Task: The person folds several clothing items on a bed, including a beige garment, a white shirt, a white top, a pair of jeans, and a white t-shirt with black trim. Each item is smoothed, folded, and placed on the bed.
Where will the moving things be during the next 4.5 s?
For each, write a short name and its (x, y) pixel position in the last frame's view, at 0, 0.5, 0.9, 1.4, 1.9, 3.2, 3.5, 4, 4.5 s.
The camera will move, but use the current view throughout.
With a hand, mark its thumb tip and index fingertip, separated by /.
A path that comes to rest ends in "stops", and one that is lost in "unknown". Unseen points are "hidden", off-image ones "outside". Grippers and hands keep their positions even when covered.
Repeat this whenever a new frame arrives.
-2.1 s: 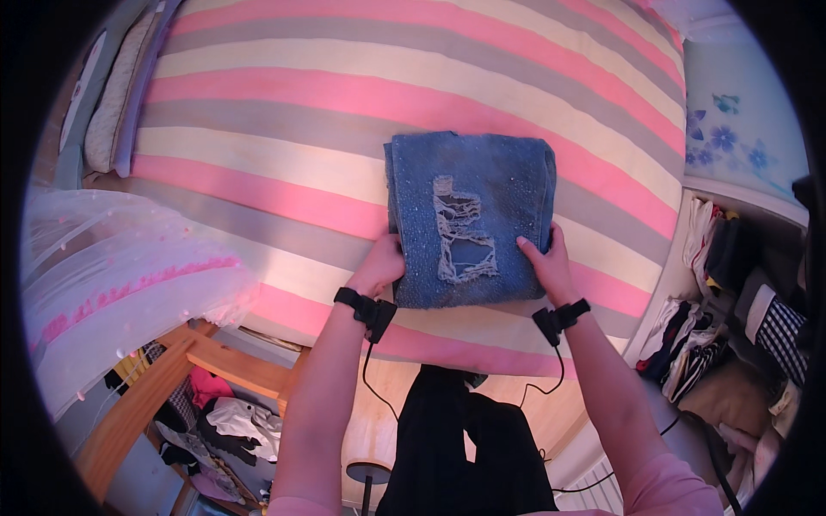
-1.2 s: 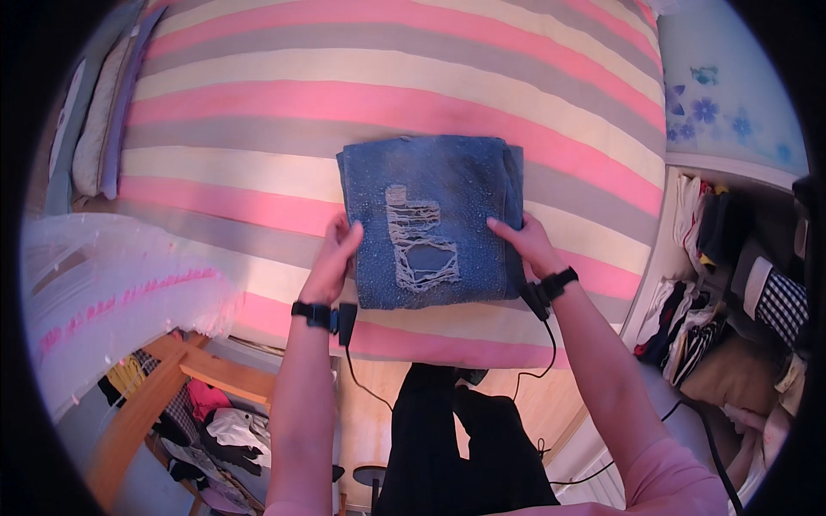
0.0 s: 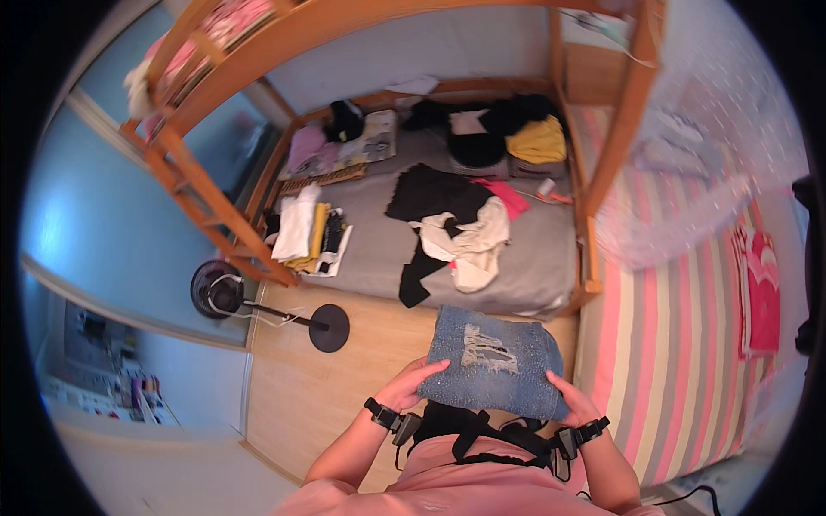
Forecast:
folded ripped blue jeans: (494, 362) (314, 299) (259, 241) (285, 216) (292, 217) hidden hidden (299, 221) (299, 221)
black and cream garment: (452, 219) (452, 219) (452, 219) (452, 219) (452, 219) (372, 205) (358, 199) (378, 219) (372, 223)
white printed shirt with black sleeves: (417, 277) (417, 277) (417, 277) (417, 277) (417, 277) (417, 277) (417, 277) (452, 230) (438, 250)
left hand: (447, 360)/(456, 360) (298, 321)/(312, 317) (233, 275)/(251, 265) (266, 249)/(274, 249) (306, 245)/(296, 233) (321, 199)/(318, 198) (324, 214)/(322, 209) (367, 260)/(357, 254) (403, 265)/(410, 240)
right hand: (543, 381)/(534, 380) (370, 308)/(375, 309) (291, 263)/(297, 252) (297, 243)/(308, 233) (308, 256)/(316, 244) (417, 262)/(423, 252) (459, 249)/(475, 239) (430, 253)/(436, 251) (456, 268)/(449, 260)

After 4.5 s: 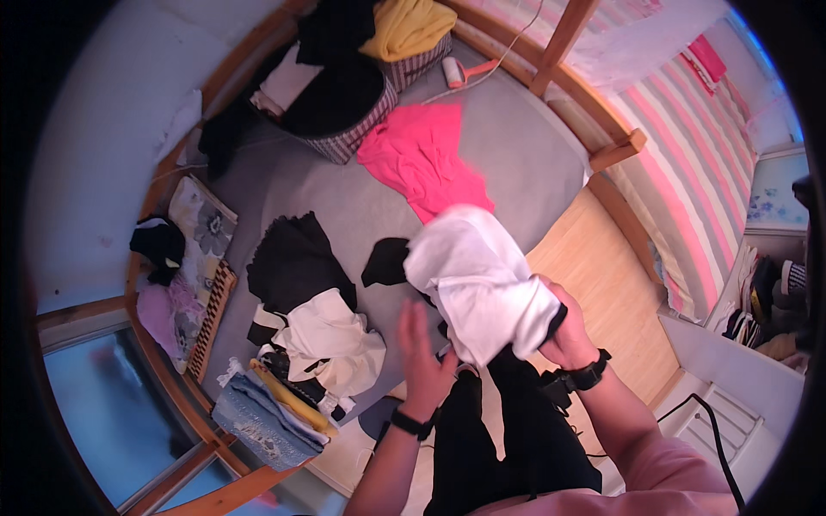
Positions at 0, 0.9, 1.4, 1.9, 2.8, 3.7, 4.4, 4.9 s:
white printed shirt with black sleeves: (475, 281) hidden hidden hidden hidden hidden (787, 172) (768, 144)

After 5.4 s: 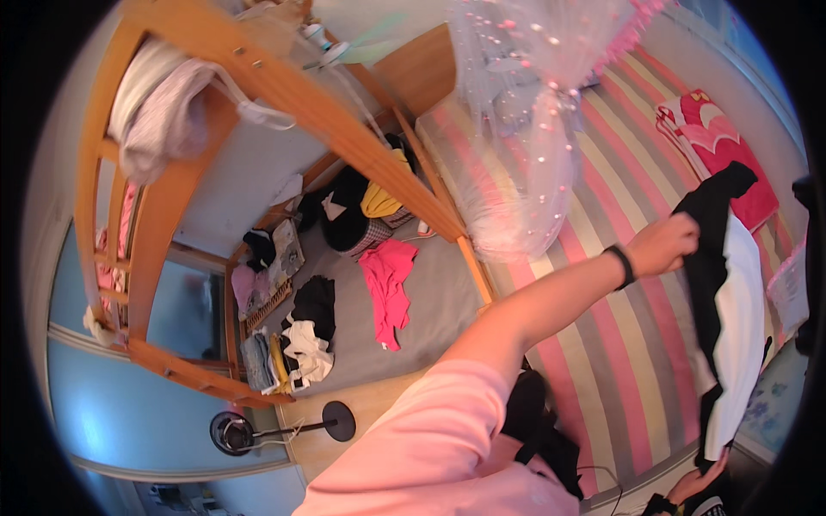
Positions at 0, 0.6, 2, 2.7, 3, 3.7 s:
white printed shirt with black sleeves: (729, 316) (630, 368) (645, 369) (630, 369) (629, 367) (641, 362)
left hand: (677, 258)/(686, 251) (534, 342)/(538, 340) (624, 352)/(636, 339) (572, 333)/(575, 325) (577, 330)/(578, 320) (670, 287)/(670, 286)
right hand: (710, 463)/(724, 451) (579, 470)/(592, 456) (577, 397)/(585, 391) (539, 397)/(538, 401) (550, 396)/(550, 398) (696, 413)/(697, 422)

